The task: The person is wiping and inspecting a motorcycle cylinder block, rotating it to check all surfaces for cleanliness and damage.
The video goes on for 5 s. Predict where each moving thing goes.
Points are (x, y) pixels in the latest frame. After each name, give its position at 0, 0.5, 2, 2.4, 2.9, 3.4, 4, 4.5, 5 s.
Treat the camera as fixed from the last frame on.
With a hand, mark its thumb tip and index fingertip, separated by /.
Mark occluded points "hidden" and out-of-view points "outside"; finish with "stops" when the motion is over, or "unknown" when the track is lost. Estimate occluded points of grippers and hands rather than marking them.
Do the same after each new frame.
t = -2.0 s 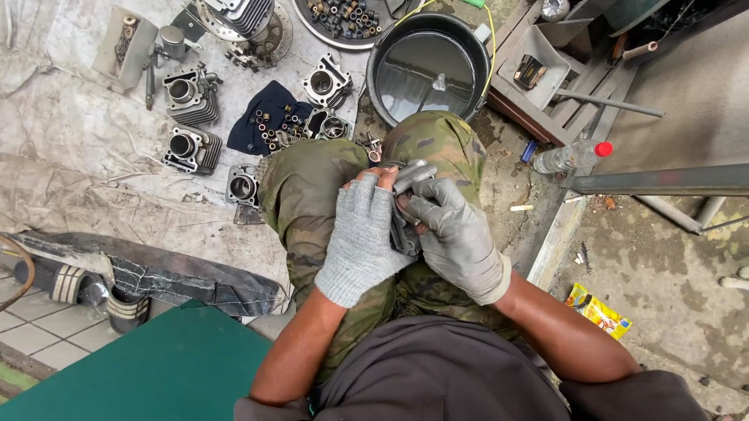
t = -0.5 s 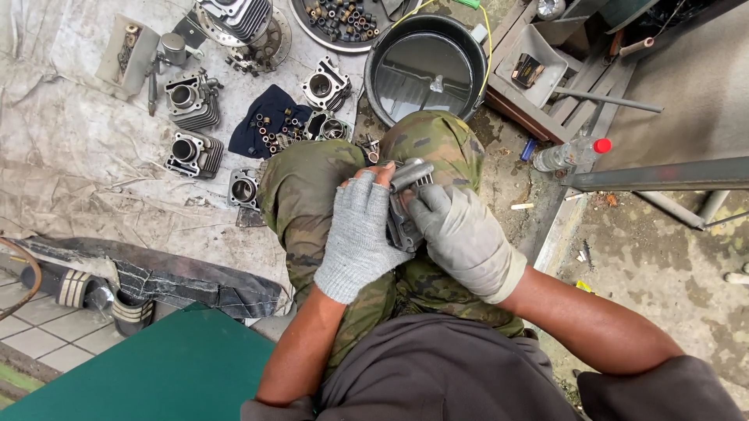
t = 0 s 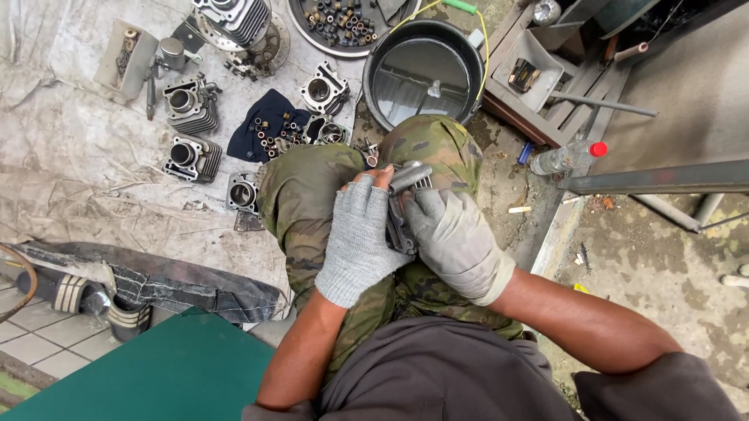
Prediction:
right hand: (425, 214)/(410, 209) (426, 226)/(424, 214) (428, 225)/(415, 222) (433, 234)/(418, 227) (421, 222)/(404, 210) (415, 217)/(406, 207) (434, 232)/(418, 220) (435, 236)/(424, 215) (441, 224)/(428, 207)

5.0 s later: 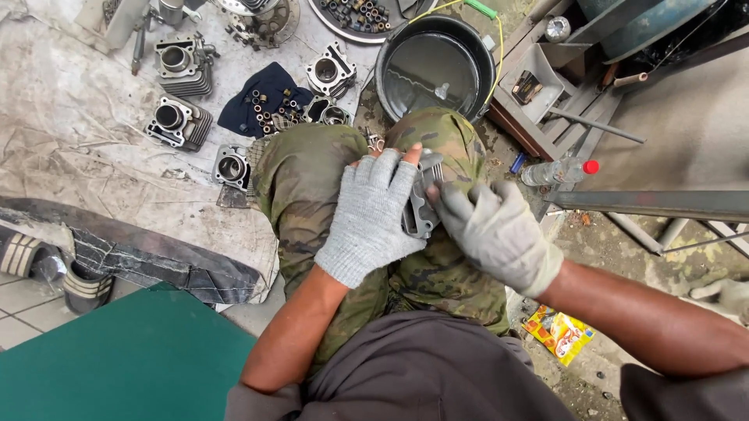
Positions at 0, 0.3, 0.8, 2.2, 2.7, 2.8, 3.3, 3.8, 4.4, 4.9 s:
left hand: (414, 235)/(419, 143) (414, 237)/(418, 144) (418, 237)/(414, 142) (415, 238)/(417, 148) (415, 233)/(416, 148) (412, 239)/(415, 151) (420, 225)/(418, 164) stops
right hand: (452, 219)/(441, 201) (457, 223)/(441, 201) (448, 199)/(432, 174) (477, 202)/(443, 175) (449, 208)/(431, 185) (457, 234)/(434, 209) (433, 251)/(425, 237) (442, 226)/(431, 236) (433, 243)/(425, 232) (433, 234)/(418, 235)

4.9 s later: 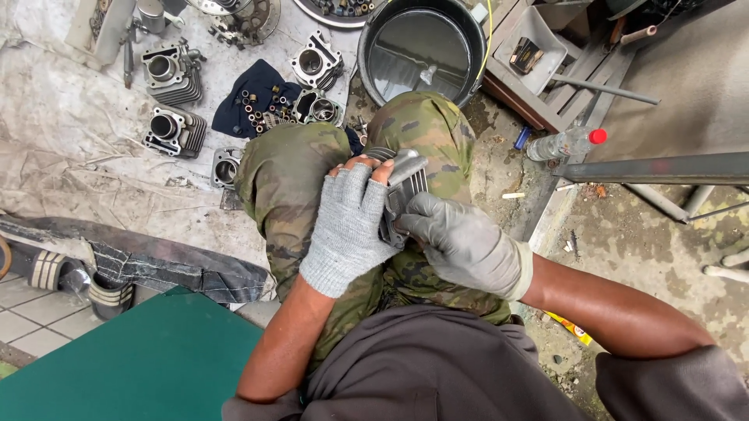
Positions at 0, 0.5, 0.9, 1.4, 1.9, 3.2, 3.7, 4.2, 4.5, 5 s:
left hand: (404, 215)/(390, 162) (404, 222)/(393, 165) (417, 213)/(385, 152) (416, 214)/(384, 158) (421, 212)/(384, 156) (397, 224)/(390, 154) (399, 218)/(387, 155) (405, 218)/(387, 154) (396, 216)/(388, 153) (400, 221)/(387, 153)
right hand: (417, 227)/(402, 229) (438, 238)/(411, 233) (456, 237)/(439, 206) (436, 234)/(416, 217) (443, 232)/(424, 207) (426, 222)/(418, 205) (431, 209)/(405, 192) (426, 197)/(409, 187) (427, 229)/(407, 225) (439, 202)/(420, 192)

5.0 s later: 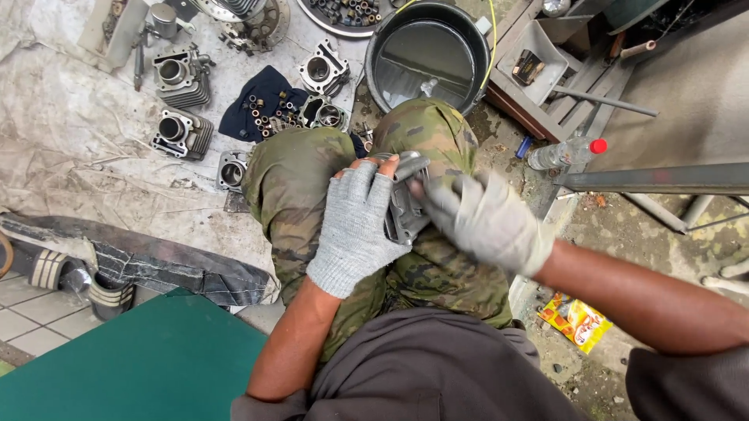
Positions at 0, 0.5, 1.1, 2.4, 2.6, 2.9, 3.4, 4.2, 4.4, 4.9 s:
small piece of sandpaper: hidden hidden hidden (421, 171) (432, 148) (411, 149) (404, 163) (387, 148) (389, 157) (410, 147)
left hand: (406, 224)/(396, 156) (404, 223)/(397, 152) (405, 229)/(398, 155) (425, 230)/(395, 159) (424, 229)/(387, 152) (421, 220)/(385, 142) (423, 217)/(383, 147) (413, 213)/(379, 144) (420, 217)/(378, 145) (431, 219)/(379, 145)
right hand: (444, 207)/(426, 197) (444, 230)/(424, 217) (439, 203)/(428, 193) (436, 202)/(420, 189) (447, 165)/(432, 151) (411, 175)/(402, 133) (410, 208)/(397, 160) (396, 191)/(386, 138) (395, 199)/(381, 152) (411, 166)/(404, 144)

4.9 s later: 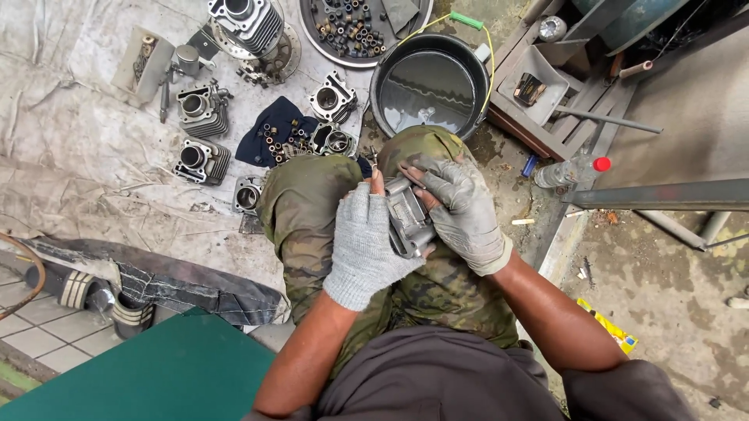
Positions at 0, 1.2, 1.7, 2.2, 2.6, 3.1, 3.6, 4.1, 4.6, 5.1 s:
finned aluminium motorcycle cylinder block: (405, 218) (402, 221) (404, 217) (402, 222) (437, 205) (450, 206) (418, 215) (423, 219) (414, 177) (441, 183)
small piece of sandpaper: (408, 172) (400, 188) (410, 180) (400, 192) (489, 206) (464, 202) (456, 190) (471, 173) (456, 137) (495, 150)
left hand: (430, 240)/(377, 172) (431, 243)/(375, 173) (425, 257)/(365, 178) (422, 253)/(374, 184) (447, 248)/(417, 156) (442, 240)/(449, 151) (438, 277)/(385, 172) (450, 264)/(372, 185) (437, 215)/(363, 137) (467, 235)/(399, 142)
right hand: (410, 190)/(402, 170) (395, 190)/(393, 178) (423, 184)/(413, 173) (414, 211)/(400, 198) (491, 202)/(493, 191) (458, 200)/(458, 187) (457, 190)/(460, 177) (466, 165)/(471, 155) (445, 140)/(447, 126) (499, 149)/(499, 133)

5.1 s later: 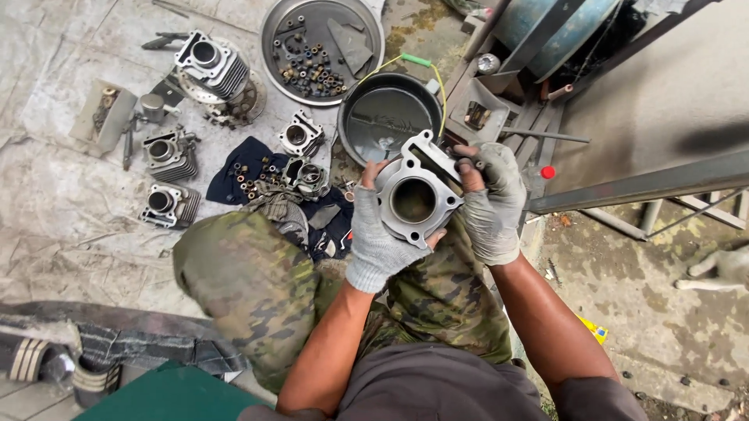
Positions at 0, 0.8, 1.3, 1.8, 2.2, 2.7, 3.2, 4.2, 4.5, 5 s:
finned aluminium motorcycle cylinder block: (417, 193) (396, 196) (321, 217) (350, 207) stops
small piece of sandpaper: (460, 159) (432, 189) (350, 199) (384, 194) (393, 201) (390, 197) (385, 200) (378, 167) (370, 146) (379, 148)
left hand: (444, 239)/(375, 160) (412, 238)/(360, 163) (299, 190)/(315, 190) (378, 249)/(304, 164) (386, 233)/(320, 180) (377, 224)/(329, 180) (381, 227)/(331, 183) stops
right hand: (463, 158)/(461, 145) (430, 217)/(422, 200) (356, 223)/(345, 209) (395, 230)/(379, 206) (398, 254)/(382, 211) (410, 225)/(388, 210) (397, 225)/(388, 209) (374, 222)/(364, 176) (368, 204)/(357, 159) (373, 204)/(365, 158)

